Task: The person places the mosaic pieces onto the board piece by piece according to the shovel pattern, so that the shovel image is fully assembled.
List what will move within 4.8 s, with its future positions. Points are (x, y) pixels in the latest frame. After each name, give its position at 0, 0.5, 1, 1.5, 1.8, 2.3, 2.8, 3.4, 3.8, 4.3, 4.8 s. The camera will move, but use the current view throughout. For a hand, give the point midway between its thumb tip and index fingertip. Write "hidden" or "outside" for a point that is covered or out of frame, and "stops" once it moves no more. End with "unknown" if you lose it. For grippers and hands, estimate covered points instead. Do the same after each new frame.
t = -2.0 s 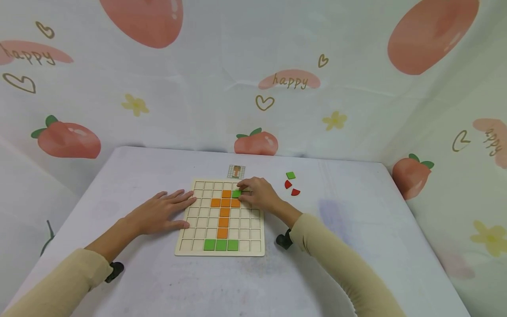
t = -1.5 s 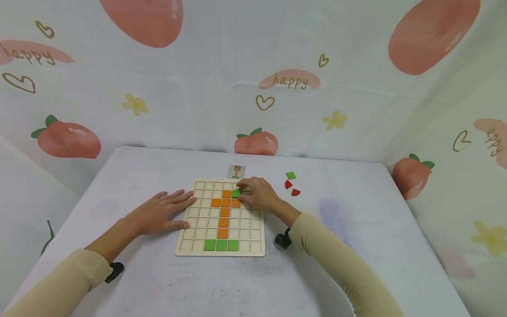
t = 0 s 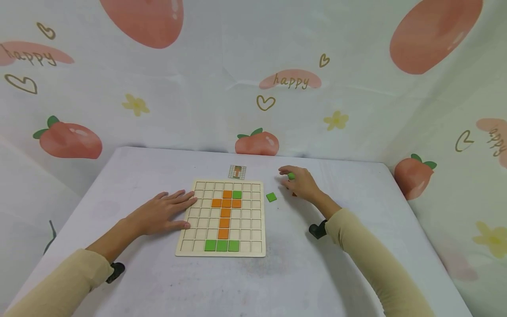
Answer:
green square tile: (292, 176) (292, 176) (292, 175) (290, 175) (283, 174) (265, 173) (248, 177) (235, 182) (231, 185) stops
right hand: (278, 177) (292, 175) (293, 173) (290, 173) (284, 171) (265, 171) (246, 175) (232, 182) (228, 184) stops

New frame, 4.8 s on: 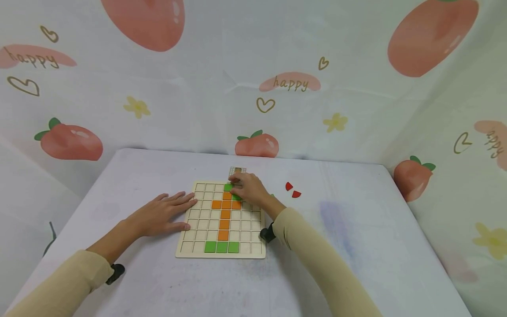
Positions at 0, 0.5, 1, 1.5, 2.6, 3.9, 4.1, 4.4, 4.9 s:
green square tile: (271, 199) (271, 199) (271, 199) (271, 199) (265, 192) (225, 192) (223, 194) (220, 196) (219, 195)
right hand: (226, 186) (242, 183) (265, 191) (270, 195) (265, 189) (222, 192) (220, 193) (217, 195) (216, 195)

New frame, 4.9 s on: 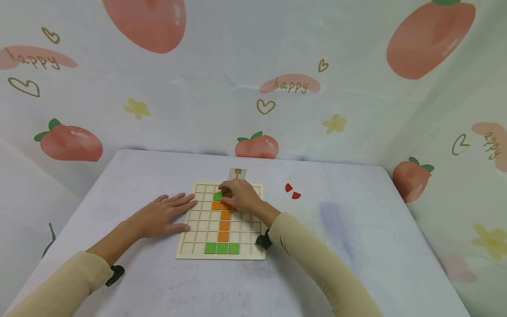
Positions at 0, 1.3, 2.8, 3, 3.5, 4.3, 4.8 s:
red quarter-circle tile: (296, 195) (296, 195) (296, 196) (296, 196) (294, 194) (292, 192) (283, 187)
right hand: (216, 196) (227, 193) (295, 195) (294, 195) (292, 193) (291, 191) (281, 186)

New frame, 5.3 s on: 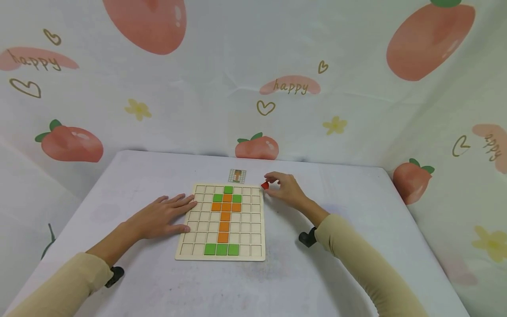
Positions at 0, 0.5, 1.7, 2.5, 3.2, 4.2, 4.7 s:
red quarter-circle tile: (265, 186) (248, 187) (238, 190) stops
right hand: (263, 184) (244, 186) (233, 188) (233, 189) (269, 181) (287, 186) (285, 186)

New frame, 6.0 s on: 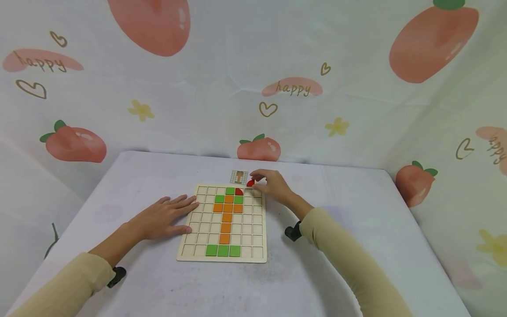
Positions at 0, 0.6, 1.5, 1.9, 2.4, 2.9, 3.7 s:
red quarter-circle tile: (250, 183) (232, 187) (220, 189) stops
right hand: (249, 181) (229, 186) (216, 187) (217, 188) (218, 188) (218, 188) (285, 180)

